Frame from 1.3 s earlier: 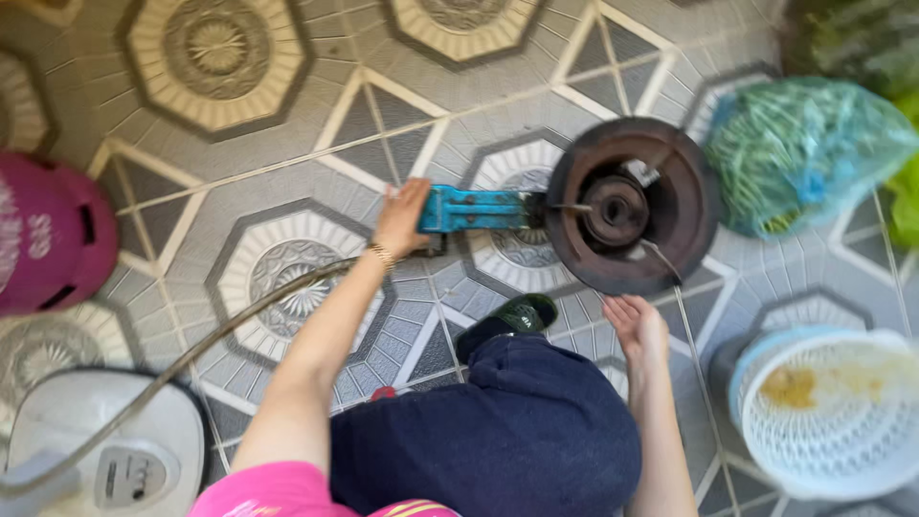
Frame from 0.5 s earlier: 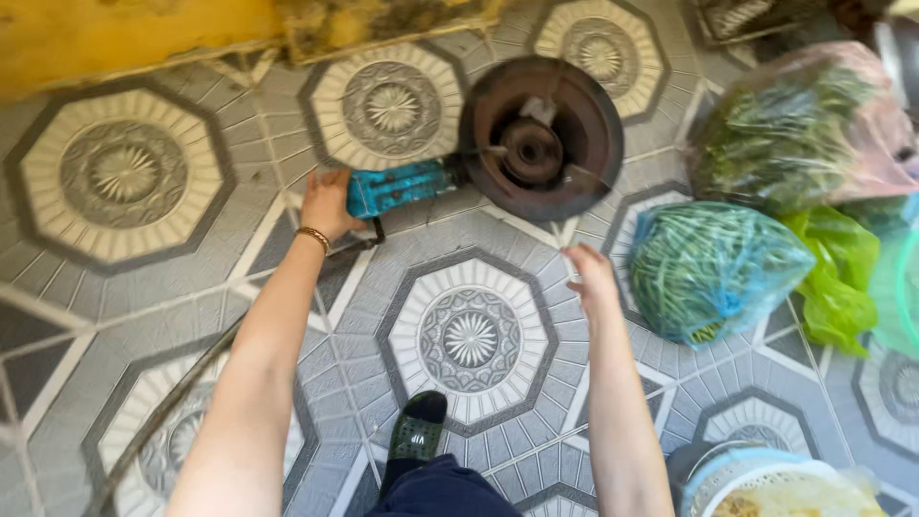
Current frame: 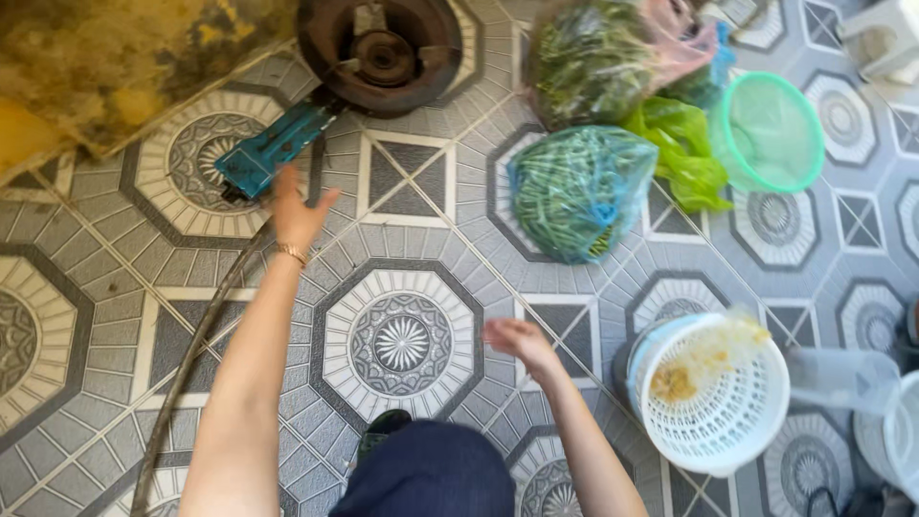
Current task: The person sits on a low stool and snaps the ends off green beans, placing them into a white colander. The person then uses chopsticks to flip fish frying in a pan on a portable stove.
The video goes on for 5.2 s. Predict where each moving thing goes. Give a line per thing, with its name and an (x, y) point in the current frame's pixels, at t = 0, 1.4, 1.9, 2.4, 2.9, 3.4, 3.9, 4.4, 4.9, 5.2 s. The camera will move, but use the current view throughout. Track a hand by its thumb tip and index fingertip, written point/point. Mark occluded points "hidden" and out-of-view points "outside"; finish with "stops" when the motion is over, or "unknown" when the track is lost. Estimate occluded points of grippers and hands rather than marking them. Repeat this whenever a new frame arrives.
white colander with plastic wrap and yellow scraps: (712, 393) (712, 393) (630, 348) (665, 275) (678, 223) (699, 242) stops
blue plastic bag of green beans: (579, 191) (579, 191) (579, 191) (579, 191) (592, 204) (572, 269) (663, 423) (683, 466) (702, 461) (723, 456)
round white slotted colander: (893, 434) (893, 434) (893, 434) (893, 434) (893, 434) (893, 434) (893, 434) (893, 434) (893, 434) (881, 459)
left hand: (341, 194)/(290, 163) (520, 318)/(527, 290) (517, 319)/(517, 304) (536, 235)/(565, 237) (528, 261)/(532, 257) (519, 350)/(523, 347) (649, 403)/(654, 412) (647, 397)/(671, 406) (617, 415)/(646, 417) (624, 429)/(650, 426)
right hand: (499, 323)/(486, 322) (606, 403)/(579, 388) (594, 395)/(594, 382) (612, 329)/(611, 321) (611, 276)/(597, 271) (547, 318)/(555, 293) (647, 448)/(644, 434) outside (776, 456)/(823, 463) (751, 450)/(765, 445)

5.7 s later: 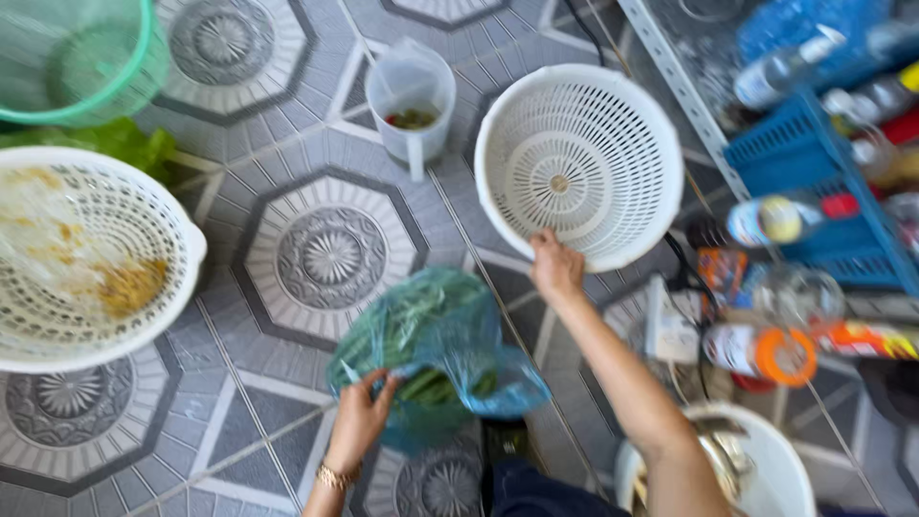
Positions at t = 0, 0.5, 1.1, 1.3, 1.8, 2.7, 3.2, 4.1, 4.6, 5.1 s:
blue plastic bag of green beans: (428, 356) (450, 374) (454, 391) (464, 384) (427, 390) (451, 405) (462, 394) (476, 399) (481, 429) (479, 439)
round white slotted colander: (579, 168) (607, 289) (621, 293) stops
translucent plastic pitcher: (411, 105) (411, 105) (411, 105) (411, 105) (391, 199) outside outside stops
left hand: (391, 381)/(385, 376) (413, 386)/(428, 386) (428, 218)/(411, 197) (455, 154)/(414, 137) (396, 224)/(378, 219) (84, 397)/(70, 400) (456, 401)/(436, 379) (432, 361)/(438, 336) (410, 375)/(410, 358) (481, 445)/(486, 434)
right hand: (537, 264)/(535, 252) (547, 353)/(550, 339) (526, 323)/(517, 310) (520, 350)/(510, 339) (508, 352)/(498, 343) (528, 366)/(522, 341) (564, 387)/(555, 345) (570, 398)/(562, 392) (608, 341)/(609, 349) (525, 436)/(520, 420)

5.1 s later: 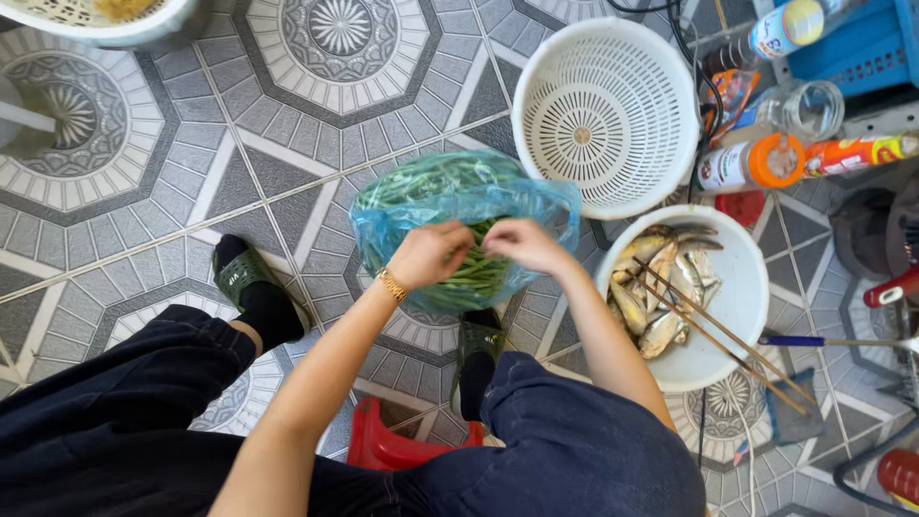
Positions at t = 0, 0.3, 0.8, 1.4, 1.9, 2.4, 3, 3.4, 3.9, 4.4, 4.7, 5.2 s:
white colander with plastic wrap and yellow scraps: (89, 14) (89, 14) (89, 14) (89, 14) (89, 14) (89, 14) (89, 14) (89, 14) (89, 14) (89, 14) (89, 14) outside
green bean: hidden hidden (475, 222) (489, 266) (498, 423) hidden hidden hidden outside (230, 172) (153, 81) (211, 61)
left hand: (454, 244)/(459, 235) (390, 206)/(413, 183) (450, 234)/(448, 227) (464, 245)/(481, 232) (501, 259)/(522, 229) (266, 281)/(302, 218) (45, 283)/(69, 185) (310, 236)/(316, 207) (443, 191)/(482, 159) (239, 71)/(249, 90) (151, 27)/(165, 48) (227, 42)/(221, 45)
right hand: (495, 243)/(493, 232) (507, 224)/(505, 204) (479, 235)/(476, 219) (500, 250)/(498, 241) (548, 241)/(536, 240) (559, 235)/(542, 237) (456, 291)/(431, 271) (505, 275)/(486, 265) (564, 247)/(551, 244) (505, 134)/(504, 153) (413, 194)/(416, 205) (428, 175)/(427, 185)

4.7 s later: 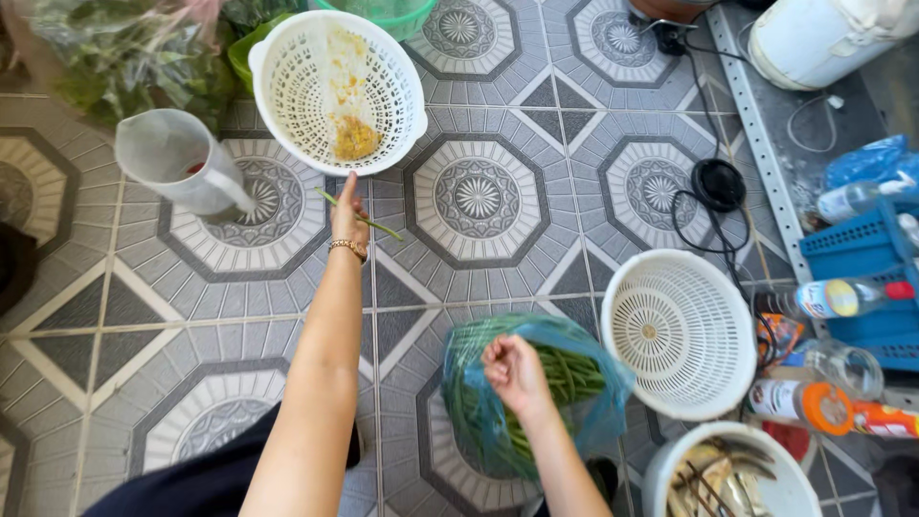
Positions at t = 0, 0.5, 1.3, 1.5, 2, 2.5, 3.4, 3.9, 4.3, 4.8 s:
white colander with plastic wrap and yellow scraps: (339, 93) (359, 113) (442, 246) stops
green bean: (362, 217) (396, 221) (367, 325) (452, 311) (545, 362) (581, 368) (680, 313) stops
green bean: hidden hidden hidden hidden hidden hidden hidden (604, 400) (604, 405) (590, 367)
left hand: (351, 178)/(348, 189) (388, 195)/(380, 194) (381, 310)/(368, 298) (452, 309)/(456, 287) (536, 352)/(540, 356) (562, 335)/(575, 334) (509, 383)/(506, 377) (536, 361)/(543, 353) (530, 353)/(537, 343) (538, 331)/(544, 327)
right hand: (504, 340)/(503, 350) (518, 328)/(514, 335) (497, 258)/(499, 251) (498, 305)/(487, 280) (557, 372)/(555, 360) (627, 366)/(608, 356) (543, 393)/(546, 377) (586, 380)/(577, 370) (583, 377)/(577, 371) (608, 368)/(606, 366)

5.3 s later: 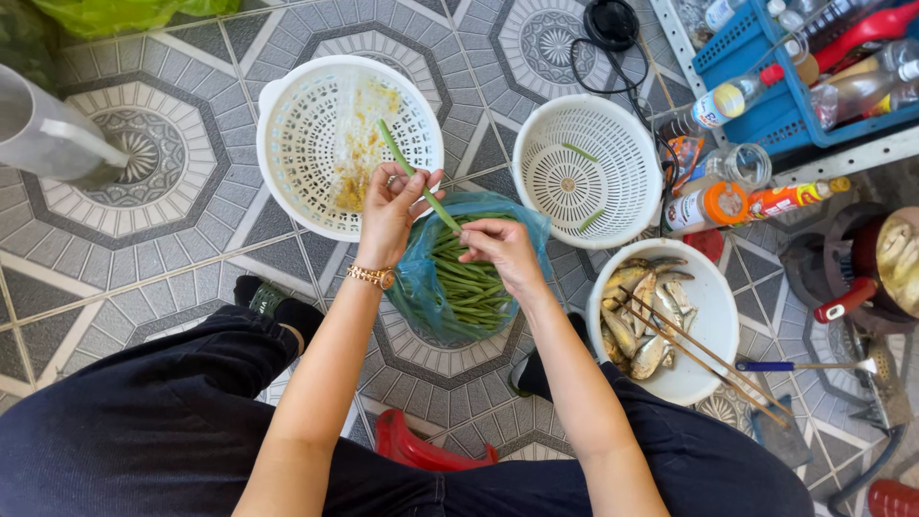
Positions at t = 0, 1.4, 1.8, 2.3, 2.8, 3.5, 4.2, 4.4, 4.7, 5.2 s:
green bean: (418, 178) (454, 208) (496, 236) (584, 148) stops
green bean: hidden hidden hidden hidden (496, 227) (505, 219) (505, 254) (450, 187) (430, 180) (432, 175)
left hand: (416, 176)/(411, 173) (444, 203)/(452, 201) (490, 220)/(496, 209) (450, 245)/(452, 236) (480, 235)/(481, 226) (502, 241)/(503, 221) (495, 232)/(507, 228) (431, 171)/(449, 160) (405, 157)/(424, 142) (443, 184)/(436, 152)
right hand: (469, 235)/(462, 229) (464, 202)/(463, 197) (524, 214)/(501, 211) (573, 211)/(565, 205) (500, 233)/(500, 232) (531, 215)/(524, 212) (518, 226)/(513, 227) (548, 229)/(541, 226) (514, 228)/(503, 221) (497, 232)/(491, 224)

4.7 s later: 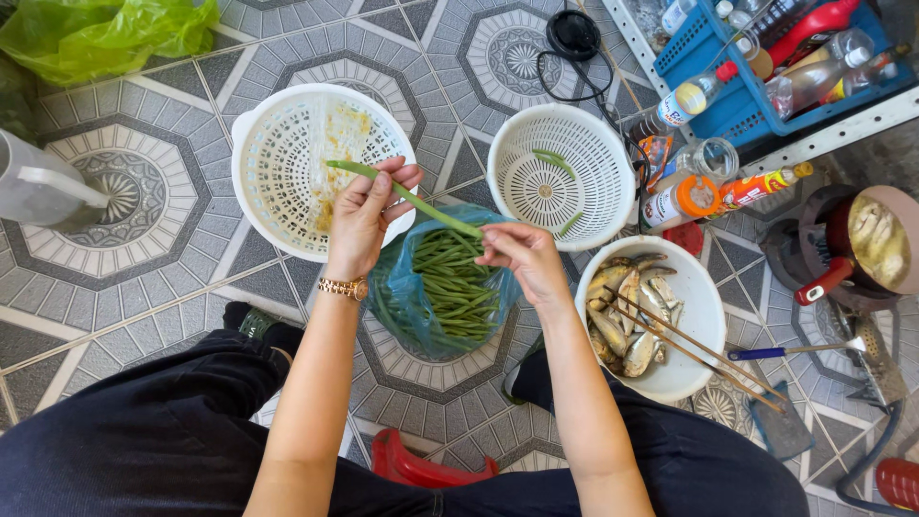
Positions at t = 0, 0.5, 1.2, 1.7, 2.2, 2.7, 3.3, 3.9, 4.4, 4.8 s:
green bean: (408, 195) (411, 191) (405, 190) (319, 172) (382, 221) (456, 235) (549, 214) (547, 167) stops
green bean: hidden hidden hidden hidden hidden hidden hidden (472, 249) (478, 247) (425, 203)
left hand: (383, 176)/(401, 160) (422, 198)/(413, 168) (418, 202)/(419, 192) (329, 194)/(344, 181) (388, 226)/(395, 221) (456, 234)/(466, 229) (454, 239)/(458, 236) (445, 259)/(448, 253) (462, 260)/(464, 248) (425, 207)/(437, 196)
right hand: (495, 236)/(484, 230) (479, 242)/(474, 234) (461, 242)/(454, 239) (407, 209)/(404, 200) (403, 221)/(385, 208) (474, 223)/(467, 216) (586, 203)/(571, 207) (499, 252)/(493, 246) (500, 246)/(493, 244) (510, 240)/(503, 236)

